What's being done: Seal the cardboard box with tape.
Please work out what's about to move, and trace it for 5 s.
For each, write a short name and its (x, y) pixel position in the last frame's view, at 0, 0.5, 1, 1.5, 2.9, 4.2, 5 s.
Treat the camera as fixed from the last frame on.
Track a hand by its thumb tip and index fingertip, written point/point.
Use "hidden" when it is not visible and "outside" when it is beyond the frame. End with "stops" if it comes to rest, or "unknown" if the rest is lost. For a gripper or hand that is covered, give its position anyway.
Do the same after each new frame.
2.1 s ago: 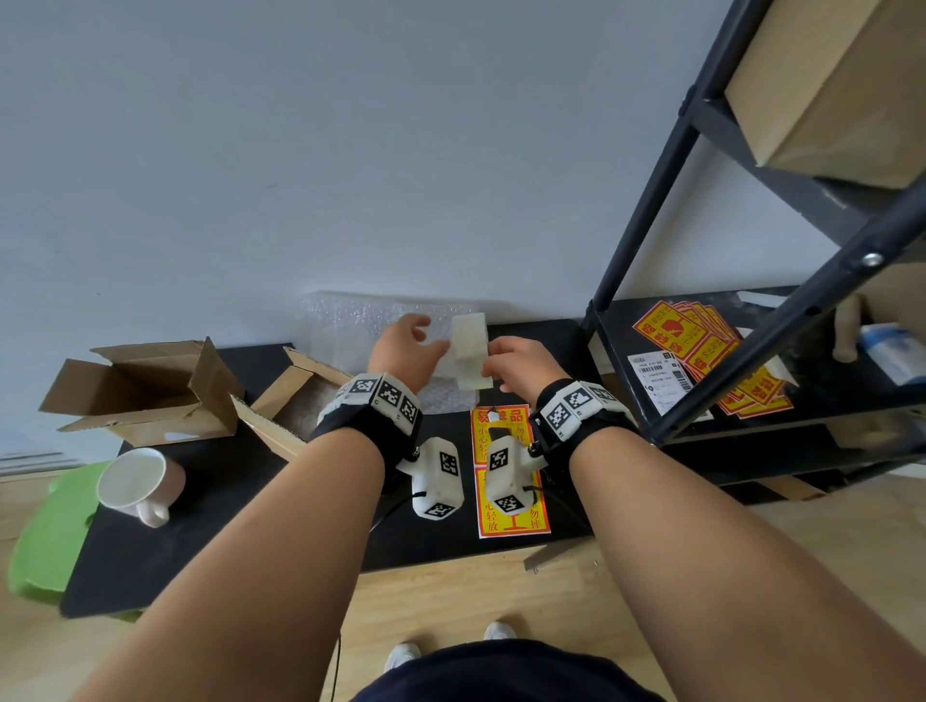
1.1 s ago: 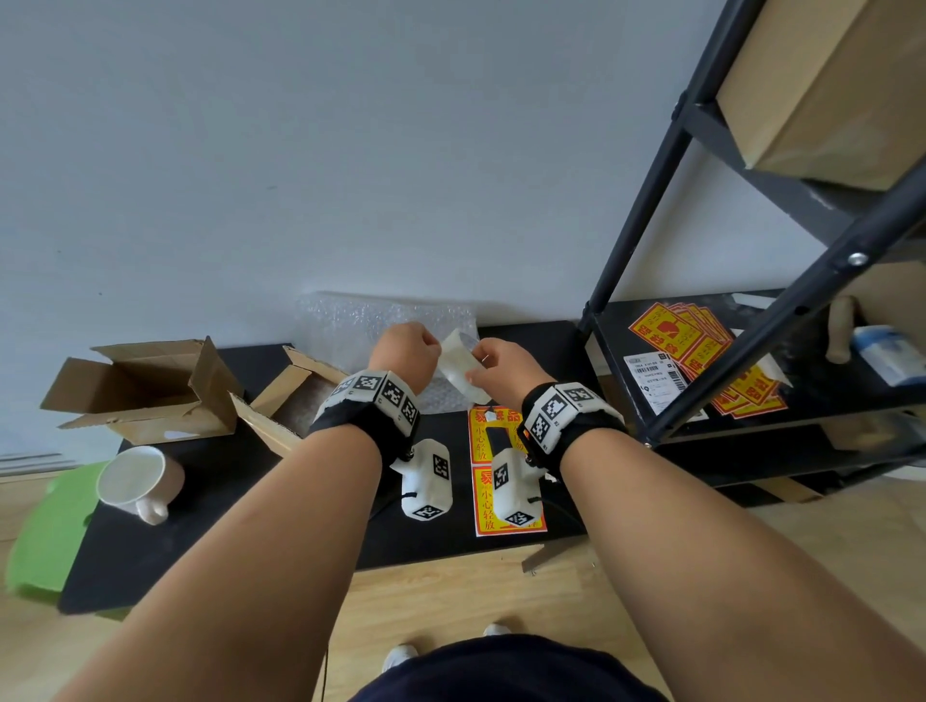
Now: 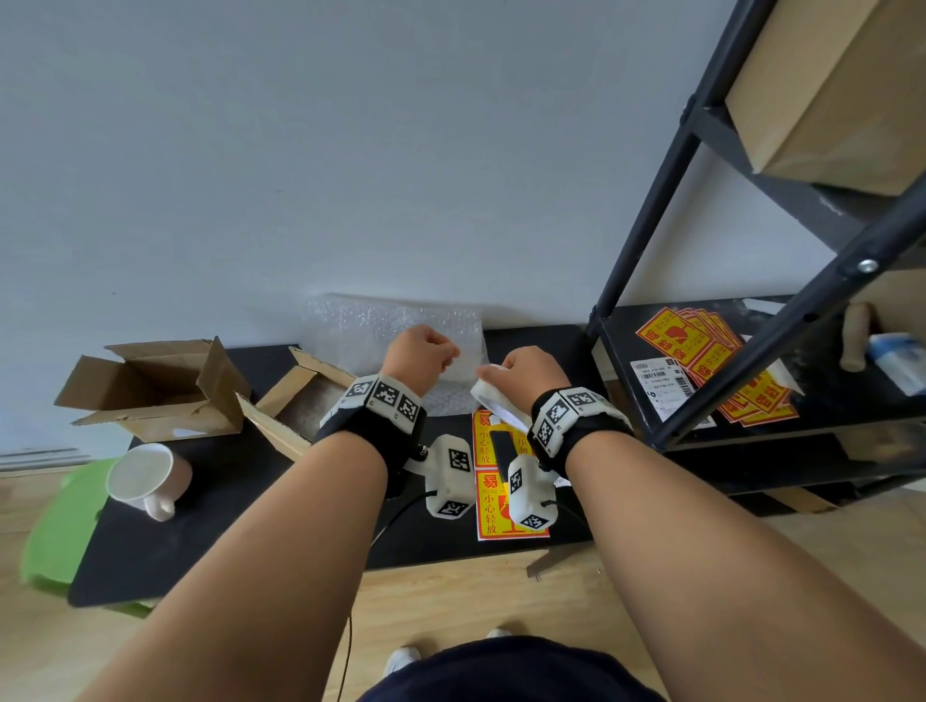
roll of clear packing tape: (499, 404) (485, 401) (427, 383) (363, 379) (365, 407) (348, 414) (334, 410)
small cardboard box with bubble-wrapped contents: (299, 404) (299, 404) (299, 404) (320, 426) (318, 424) (329, 440) (318, 437)
left hand: (452, 349)/(452, 353) (426, 337)/(426, 341) (280, 387)/(298, 358) (263, 419)/(283, 407) (297, 427)/(290, 359) (313, 430)/(316, 393) (282, 381)/(279, 396)
right hand: (484, 369)/(510, 385) (467, 353)/(467, 363) (420, 339)/(418, 350) (366, 334)/(366, 348) (365, 364)/(367, 383) (336, 371)/(336, 382) (298, 373)/(330, 382)

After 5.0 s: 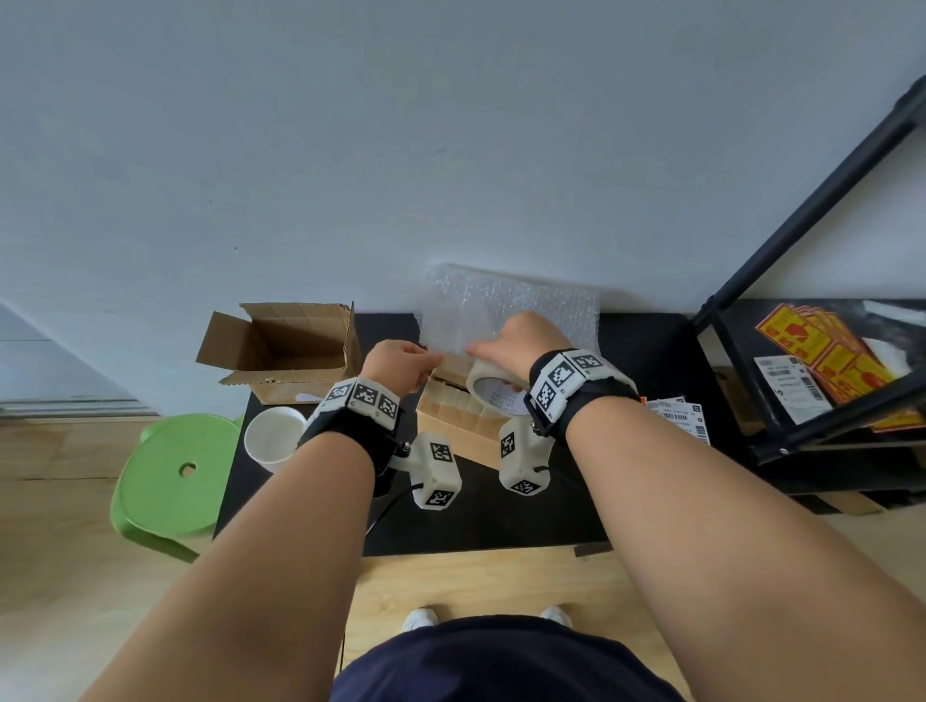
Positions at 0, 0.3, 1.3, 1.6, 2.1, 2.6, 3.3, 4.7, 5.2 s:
roll of clear packing tape: (496, 388) (503, 386) (491, 389) (488, 390) (488, 390) (492, 388) (555, 408) (597, 456) (591, 456)
small cardboard box with bubble-wrapped contents: (462, 412) (462, 412) (462, 412) (462, 412) (462, 412) (463, 415) (488, 416) stops
left hand: (438, 354)/(433, 369) (433, 364)/(433, 369) (399, 374)/(400, 383) (410, 379)/(406, 399) (421, 387)/(412, 401) (423, 384)/(449, 372) (444, 410)/(440, 366) (490, 414)/(468, 370) (532, 404)/(508, 366)
right hand: (465, 347)/(497, 359) (485, 342)/(503, 361) (465, 356)/(493, 363) (468, 356)/(489, 364) (472, 357)/(491, 362) (459, 353)/(489, 360) (524, 380)/(548, 385) (564, 429)/(597, 440) (557, 425)/(596, 443)

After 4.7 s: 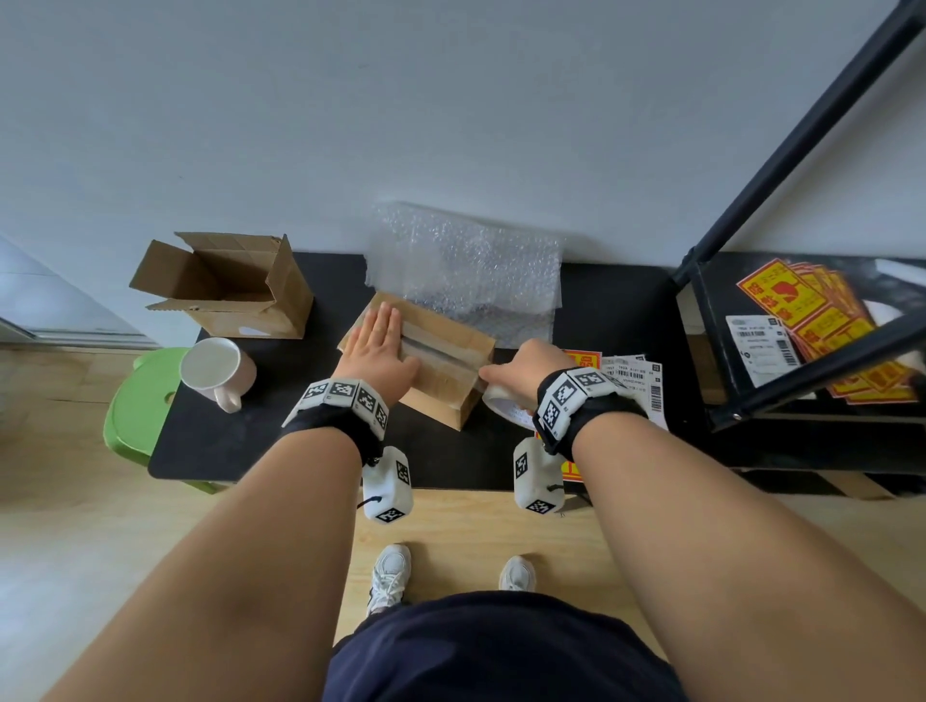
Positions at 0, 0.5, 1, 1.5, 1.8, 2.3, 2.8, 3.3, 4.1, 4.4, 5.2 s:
roll of clear packing tape: (509, 404) (509, 404) (507, 375) (510, 370) (510, 365) (503, 362) (508, 368) stops
small cardboard box with bubble-wrapped contents: (420, 359) (417, 357) (407, 357) (405, 355) (403, 358) stops
yellow and black utility knife: hidden hidden hidden hidden hidden hidden (574, 412) (570, 401) (538, 362) (519, 386) (510, 398)
left hand: (409, 354)/(394, 310) (451, 347)/(434, 307) (451, 328)/(427, 299) (454, 331)/(431, 300) (455, 332)/(437, 300) (475, 342)/(432, 302) (477, 345)/(436, 303) (474, 346)/(435, 306) (461, 353)/(452, 320) (461, 362)/(452, 322) (461, 364)/(452, 321)
right hand: (481, 374)/(515, 387) (479, 371)/(517, 391) (481, 348)/(518, 367) (493, 346)/(521, 368) (501, 352)/(507, 361) (489, 350)/(501, 355) (611, 391)/(610, 384) (558, 421)/(583, 397) (539, 364)/(519, 323) (527, 383)/(506, 347) (519, 392)/(498, 370)

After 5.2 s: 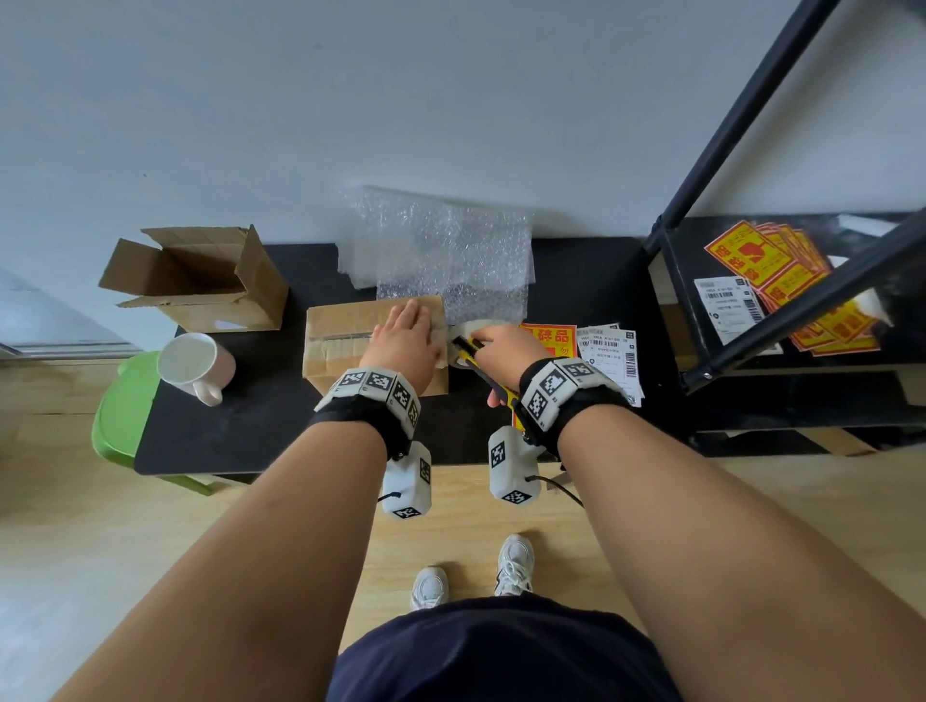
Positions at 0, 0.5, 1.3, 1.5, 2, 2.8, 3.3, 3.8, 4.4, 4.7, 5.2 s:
roll of clear packing tape: (477, 339) (477, 339) (467, 341) (472, 348) (484, 345) (503, 340) (516, 350) (521, 343) (522, 344) (525, 341) (547, 342)
yellow and black utility knife: (480, 369) (545, 361) (550, 407) stops
left hand: (434, 341)/(423, 300) (434, 331)/(423, 301) (435, 335)/(423, 303) (435, 334)/(423, 301) (433, 335)/(423, 301) (471, 321)/(469, 308) (487, 321)/(490, 322) (487, 322)/(492, 324) (495, 321)/(494, 316) (492, 321)/(493, 327) (520, 322)/(519, 327)
right hand: (490, 364)/(471, 345) (548, 375)/(536, 339) (460, 336)/(465, 327) (457, 337)/(449, 320) (484, 345)/(481, 332) (511, 329)/(488, 307) (517, 335)/(511, 296) (515, 329)/(518, 298) (517, 323)/(521, 298) (516, 324)/(520, 299) (543, 331)/(553, 306)

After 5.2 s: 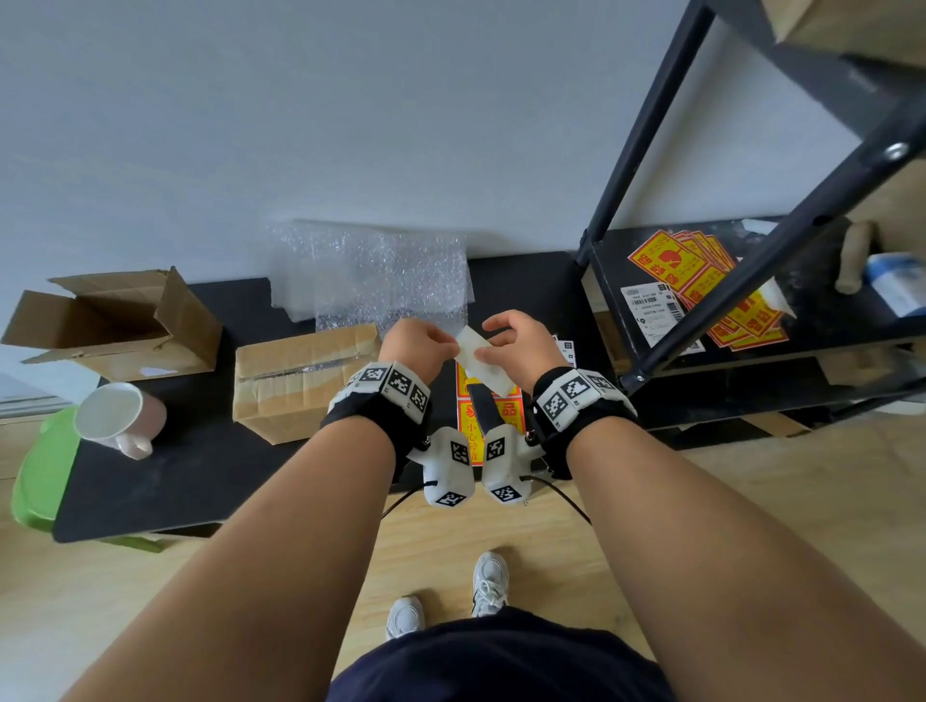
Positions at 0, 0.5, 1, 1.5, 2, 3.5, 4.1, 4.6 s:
roll of clear packing tape: (482, 360) (522, 320) (533, 329) stops
left hand: (453, 344)/(453, 349) (460, 320)/(466, 312) (455, 322)/(461, 309) (329, 324)/(337, 301) (349, 356)/(322, 324) (281, 377)/(252, 394) (283, 358)/(256, 376) (386, 343)/(355, 310)
right hand: (475, 351)/(483, 325) (544, 318)/(527, 311) (526, 333)/(527, 336) (438, 321)/(431, 331) (384, 354)/(392, 340) (332, 356)/(374, 354) (361, 335)/(369, 370) (464, 329)/(453, 340)

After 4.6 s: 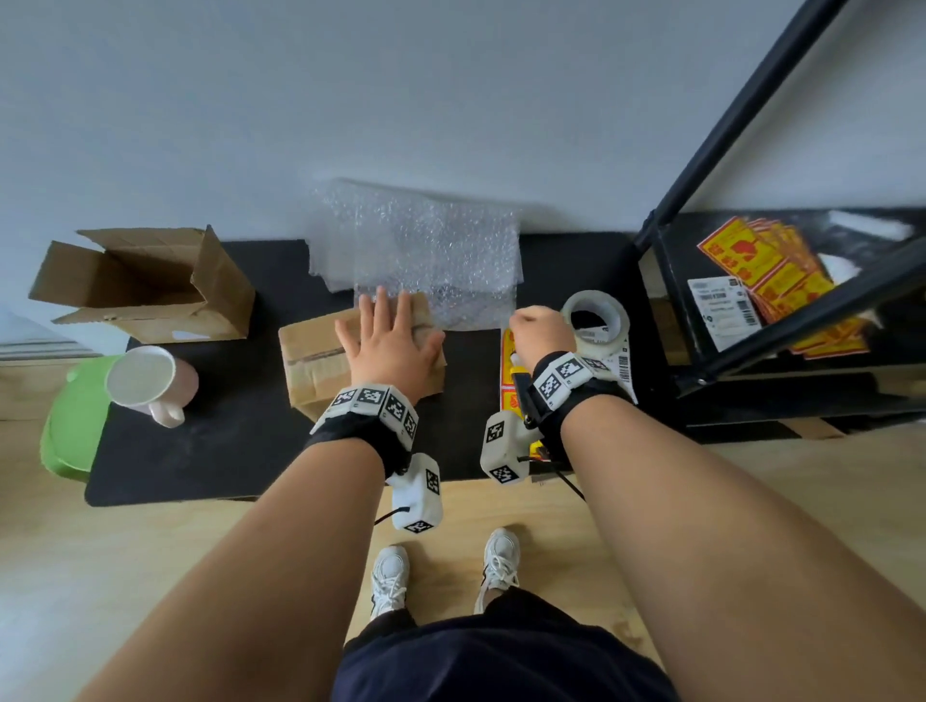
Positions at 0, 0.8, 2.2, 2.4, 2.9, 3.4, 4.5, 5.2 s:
roll of clear packing tape: (593, 323) (592, 315) (464, 288) (460, 288) (485, 315) (486, 339) (488, 419) (474, 403)
small cardboard box with bubble-wrapped contents: (360, 358) (365, 359) (428, 352) stops
left hand: (437, 327)/(403, 287) (447, 322)/(407, 287) (430, 260)/(432, 263) (417, 257)/(423, 262) (431, 266)/(439, 273) (412, 252)/(418, 257) (415, 278)/(417, 283) (420, 280)/(413, 287)
right hand: (520, 317)/(505, 327) (581, 328)/(581, 333) (478, 305)/(458, 280) (466, 317)/(457, 260) (469, 311)/(486, 323) (478, 296)/(506, 323) (474, 371)/(509, 382) (466, 358)/(482, 379)

